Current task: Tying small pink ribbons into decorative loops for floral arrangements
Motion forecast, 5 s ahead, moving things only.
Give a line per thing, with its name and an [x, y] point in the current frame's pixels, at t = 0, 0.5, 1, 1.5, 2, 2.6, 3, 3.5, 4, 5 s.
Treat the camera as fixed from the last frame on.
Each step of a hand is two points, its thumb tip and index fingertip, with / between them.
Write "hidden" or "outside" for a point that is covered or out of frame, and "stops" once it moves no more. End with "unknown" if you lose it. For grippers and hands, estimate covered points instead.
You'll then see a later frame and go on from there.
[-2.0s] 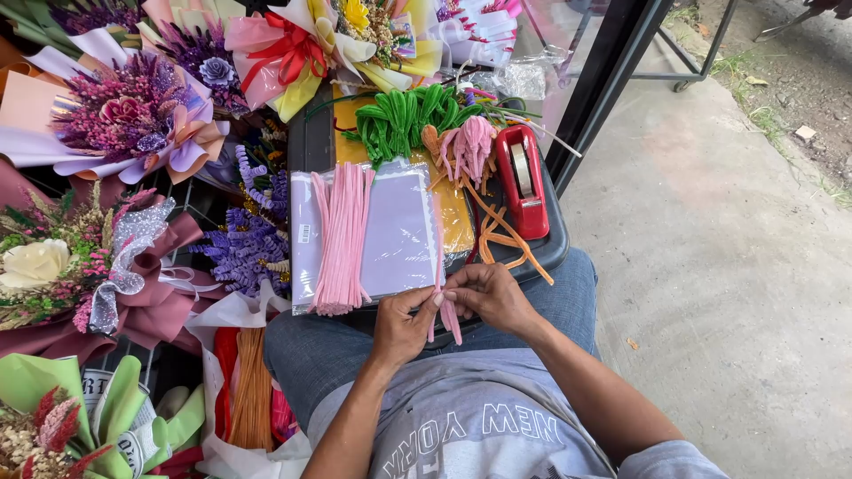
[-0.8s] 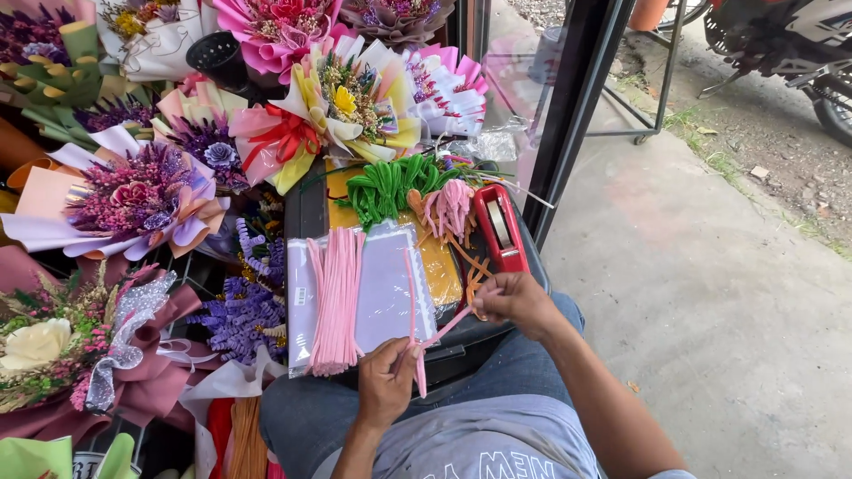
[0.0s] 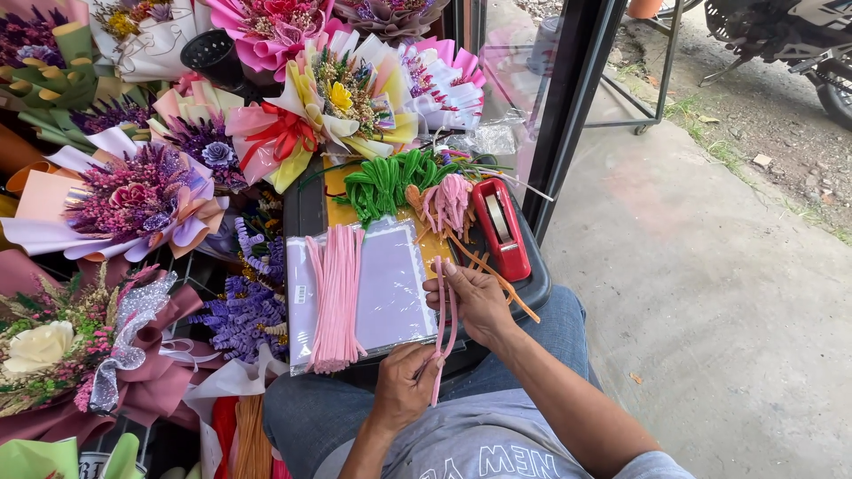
pink pipe-cleaner petal piece: [441, 354] [442, 335] [437, 328] [445, 340] [440, 355] [438, 350] [441, 351] [438, 352] [435, 343] [418, 343]
left hand: [440, 363]/[444, 351] [441, 351]/[445, 358] [430, 337]/[435, 345] [443, 347]/[449, 360] [443, 364]/[453, 386] [440, 354]/[447, 378] [440, 353]/[440, 357] [439, 354]/[443, 356] [435, 353]/[447, 370] [419, 347]/[427, 358]
right hand: [451, 266]/[434, 271] [466, 241]/[457, 249] [440, 273]/[423, 278] [438, 273]/[427, 291] [427, 285]/[424, 297] [427, 279]/[412, 293] [433, 280]/[415, 297] [439, 284]/[418, 303] [444, 276]/[423, 281] [416, 334]/[426, 339]

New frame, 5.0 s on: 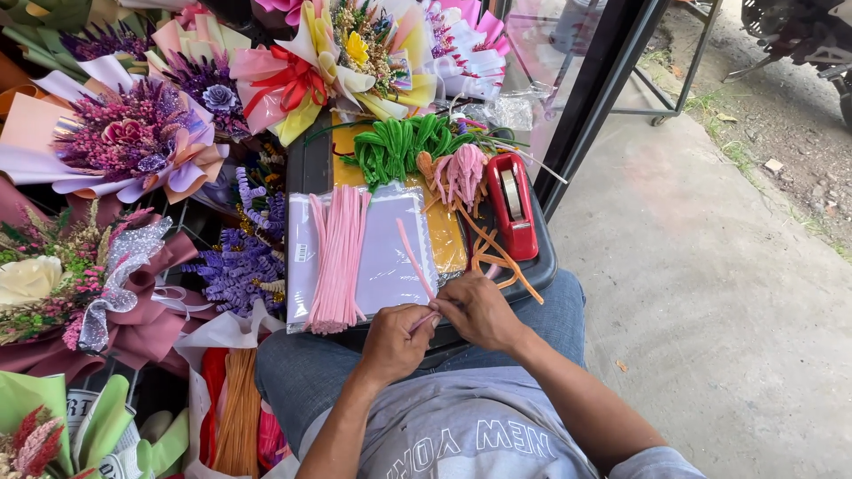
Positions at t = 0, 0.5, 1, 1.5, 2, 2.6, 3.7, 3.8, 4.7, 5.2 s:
pink pipe-cleaner petal piece: [433, 310] [430, 315] [440, 325] [440, 318] [432, 308] [447, 324] [441, 312] stops
left hand: [434, 315]/[441, 326] [429, 326]/[438, 328] [433, 332]/[440, 333] [438, 334]/[438, 341] [432, 315]/[436, 322] [448, 334]/[451, 337] [421, 327]/[429, 329] [428, 332]/[433, 330] [433, 336]/[441, 346] [434, 333]/[439, 338]
right hand: [432, 302]/[441, 308] [441, 315]/[437, 305] [445, 333]/[450, 331] [443, 294]/[446, 310] [454, 316]/[452, 324] [490, 228]/[472, 244] [444, 317]/[447, 330] [441, 316]/[444, 328] stops

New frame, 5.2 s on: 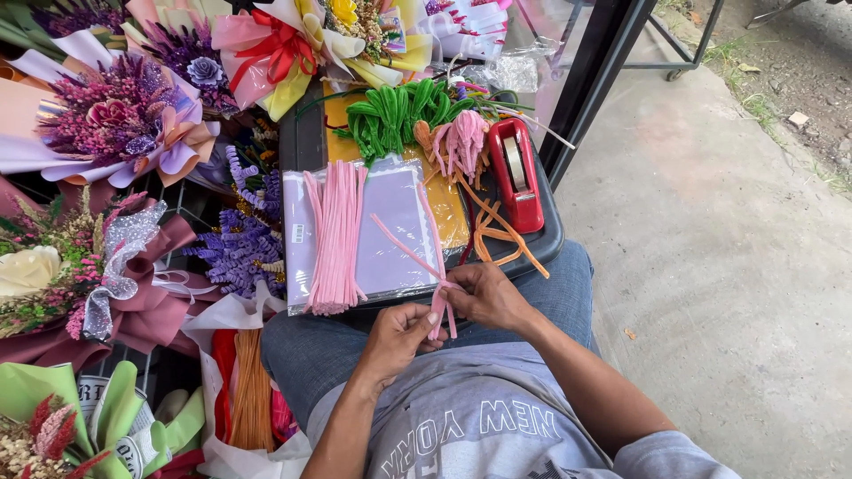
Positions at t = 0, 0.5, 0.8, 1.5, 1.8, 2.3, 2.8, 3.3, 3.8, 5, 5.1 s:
left hand: [435, 313]/[441, 318] [430, 314]/[437, 322] [437, 309]/[444, 317] [426, 303]/[434, 311] [423, 302]/[431, 310] [433, 304]/[438, 323] [426, 310]/[429, 327] [426, 309]/[436, 319] [432, 306]/[441, 321] [427, 305]/[435, 325] [423, 303]/[432, 323]
right hand: [446, 292]/[444, 302] [440, 294]/[438, 295] [441, 287]/[433, 286] [437, 279]/[435, 287] [441, 284]/[442, 279] [440, 285]/[444, 280] [434, 283]/[439, 281] [438, 295]/[439, 289] [439, 301]/[441, 296] [432, 279]/[435, 287] [434, 284]/[436, 287]

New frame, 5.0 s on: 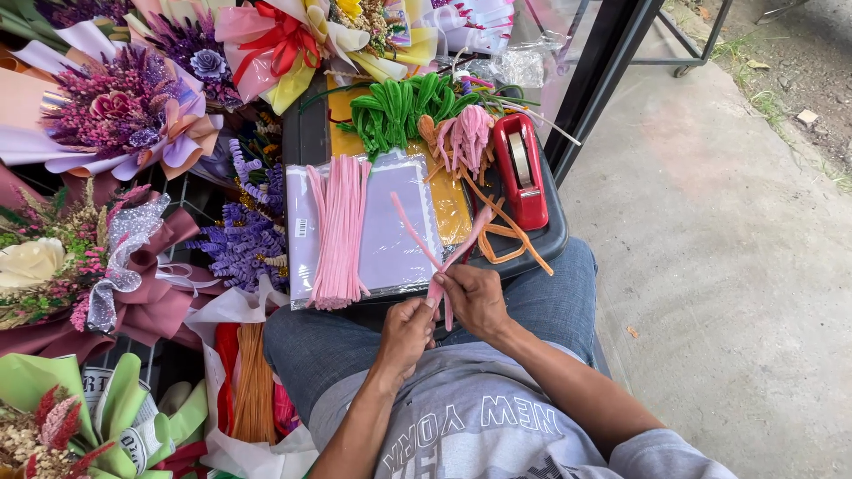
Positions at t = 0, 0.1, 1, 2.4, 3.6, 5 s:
right hand: [435, 277]/[438, 285] [437, 282]/[438, 285] [440, 301]/[439, 293] [437, 297]/[440, 295] [440, 274]/[444, 290] [452, 273]/[446, 266]

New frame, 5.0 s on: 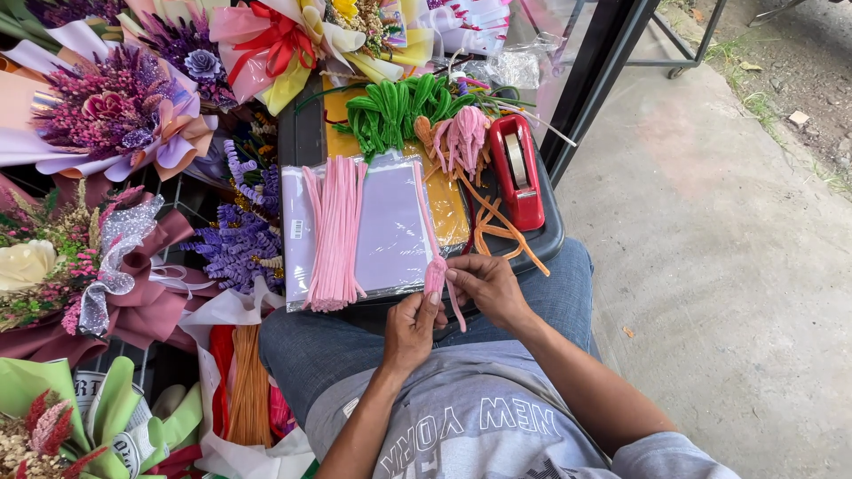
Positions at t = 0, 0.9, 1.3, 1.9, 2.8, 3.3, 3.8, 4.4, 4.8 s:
pink pipe-cleaner petal piece: [435, 274] [427, 272] [424, 266] [408, 258] [405, 264] [423, 271] [420, 281] stops
left hand: [434, 294]/[443, 315] [432, 283]/[433, 308] [428, 284]/[433, 308] [418, 276]/[431, 294] [423, 283]/[436, 282] [435, 291]/[450, 290] [413, 268]/[421, 268] [429, 285]/[426, 265] [413, 281]/[420, 282]
right hand: [449, 272]/[443, 266] [438, 282]/[430, 277] [433, 283]/[437, 278] [428, 288]/[421, 274] [441, 286]/[424, 298] [444, 300]/[435, 307] [433, 303]/[437, 317] [438, 297]/[439, 316] [435, 296]/[436, 316]

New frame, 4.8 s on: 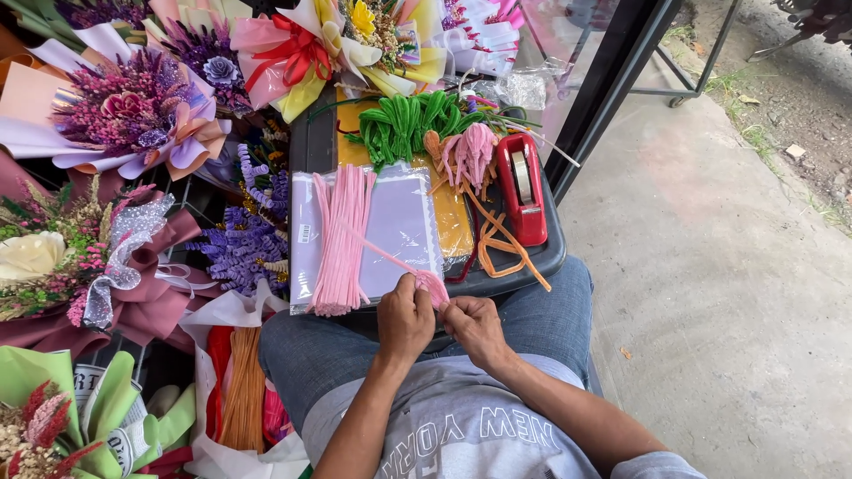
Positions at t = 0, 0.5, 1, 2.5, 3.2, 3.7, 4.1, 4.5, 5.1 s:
left hand: [420, 289]/[426, 290] [419, 276]/[423, 292] [425, 277]/[437, 278] [430, 290]/[433, 282] [432, 276]/[436, 268] [409, 276]/[413, 274] [423, 285]/[430, 286] [428, 286]/[436, 284] [434, 292]/[433, 286]

